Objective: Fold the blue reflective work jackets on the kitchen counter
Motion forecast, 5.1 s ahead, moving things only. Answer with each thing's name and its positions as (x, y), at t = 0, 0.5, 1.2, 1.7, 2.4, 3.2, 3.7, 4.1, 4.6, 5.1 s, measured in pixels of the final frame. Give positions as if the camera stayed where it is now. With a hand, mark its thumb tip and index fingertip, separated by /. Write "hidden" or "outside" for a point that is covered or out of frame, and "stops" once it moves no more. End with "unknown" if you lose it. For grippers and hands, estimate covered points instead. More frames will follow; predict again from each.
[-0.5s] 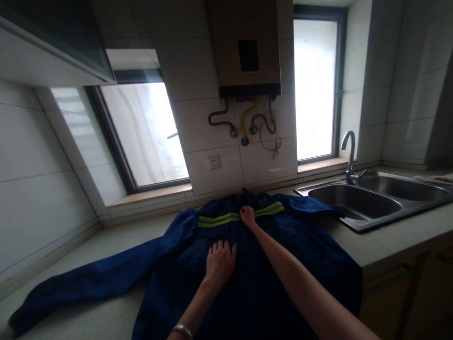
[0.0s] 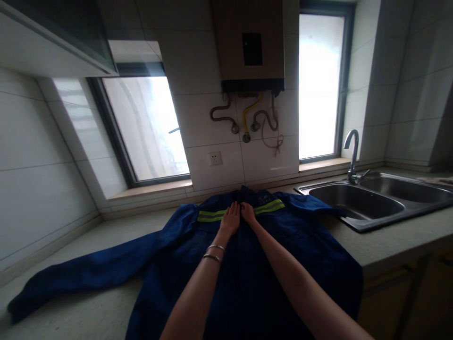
blue reflective work jacket: (245, 259) (243, 258) (241, 258) (241, 258) (240, 256) (241, 256) (246, 272) (250, 279) (247, 277) (254, 295)
left hand: (235, 218)/(240, 207) (235, 219)/(235, 208) (235, 213)/(233, 208) (233, 212)/(234, 213) (234, 210)/(235, 208) (231, 211)/(230, 204) (241, 234)/(241, 223) (247, 258)/(244, 236) (249, 276)/(251, 276) outside/(273, 294)
right hand: (244, 208)/(240, 204) (239, 207)/(238, 208) (238, 208)/(237, 210) (236, 208)/(233, 210) (238, 207)/(234, 207) (256, 193)/(253, 193) (252, 220)/(248, 214) outside outside (280, 278)/(274, 267)

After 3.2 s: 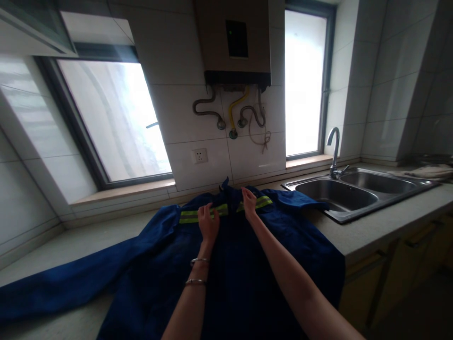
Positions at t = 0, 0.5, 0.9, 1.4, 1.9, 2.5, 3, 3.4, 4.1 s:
blue reflective work jacket: (228, 258) (233, 274) (237, 282) (234, 280) (238, 304) (238, 298) (238, 296) (240, 298) hidden
left hand: (217, 211)/(216, 204) (228, 234)/(227, 223) (233, 260)/(230, 237) (234, 281)/(237, 280) outside/(258, 301) (240, 307)/(240, 317) (244, 306)/(252, 318) outside (225, 259)/(220, 257)
right hand: (243, 191)/(241, 191) (239, 219)/(234, 213) outside outside (266, 283)/(260, 270) (258, 334)/(243, 295) (258, 318)/(271, 318) (290, 339)/(297, 318) unknown

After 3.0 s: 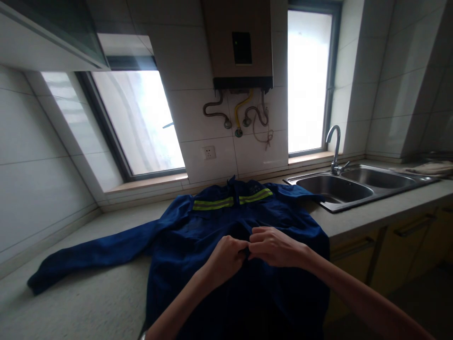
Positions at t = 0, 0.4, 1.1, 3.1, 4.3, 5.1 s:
left hand: (243, 254)/(249, 263) (249, 285)/(252, 282) (230, 232)/(227, 232) (280, 323)/(283, 327) (236, 195)/(237, 196) (236, 197)/(237, 199)
right hand: (251, 257)/(260, 260) (270, 266)/(277, 258) unknown

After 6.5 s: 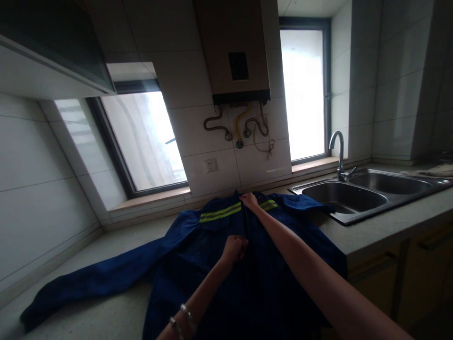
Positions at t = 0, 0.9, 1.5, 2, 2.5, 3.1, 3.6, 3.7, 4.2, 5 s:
blue reflective work jacket: (244, 262) (246, 271) (246, 275) (248, 277) (249, 280) (251, 285) stops
left hand: (248, 243)/(248, 247) (253, 265)/(256, 268) (282, 313)/(284, 329) (316, 339)/outside outside (263, 290)/(267, 306) (268, 290)/(269, 305) (268, 290)/(270, 303) (263, 283)/(268, 299) (261, 283)/(263, 288)
right hand: (240, 198)/(242, 198) (244, 245)/(251, 247) (243, 233)/(250, 238) (247, 229)/(252, 232) (249, 225)/(254, 232) (277, 279)/(278, 279) (271, 276)/(278, 288) (270, 273)/(278, 285) (266, 263)/(279, 276) (264, 298)/(261, 281)

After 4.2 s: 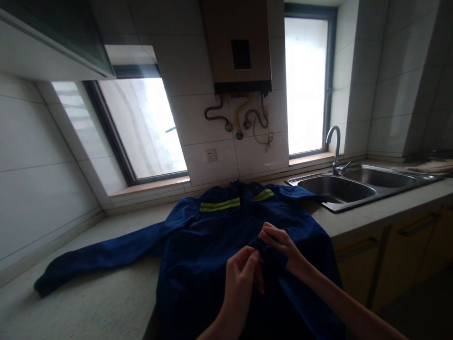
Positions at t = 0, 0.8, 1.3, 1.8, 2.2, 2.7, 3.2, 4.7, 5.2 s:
left hand: (257, 248)/(261, 262) (255, 251)/(257, 255) (253, 243)/(253, 251) (253, 244)/(251, 253) (249, 243)/(249, 253) (246, 234)/(252, 243) (258, 262)/(258, 257) (260, 239)/(258, 256) (264, 251)/(264, 267)
right hand: (261, 233)/(271, 245) (258, 260)/(256, 249) (259, 244)/(255, 244) (256, 248)/(253, 250) (253, 249)/(251, 252) (266, 258)/(255, 250) (266, 270)/(254, 246) (264, 246)/(262, 245) (262, 234)/(264, 241)

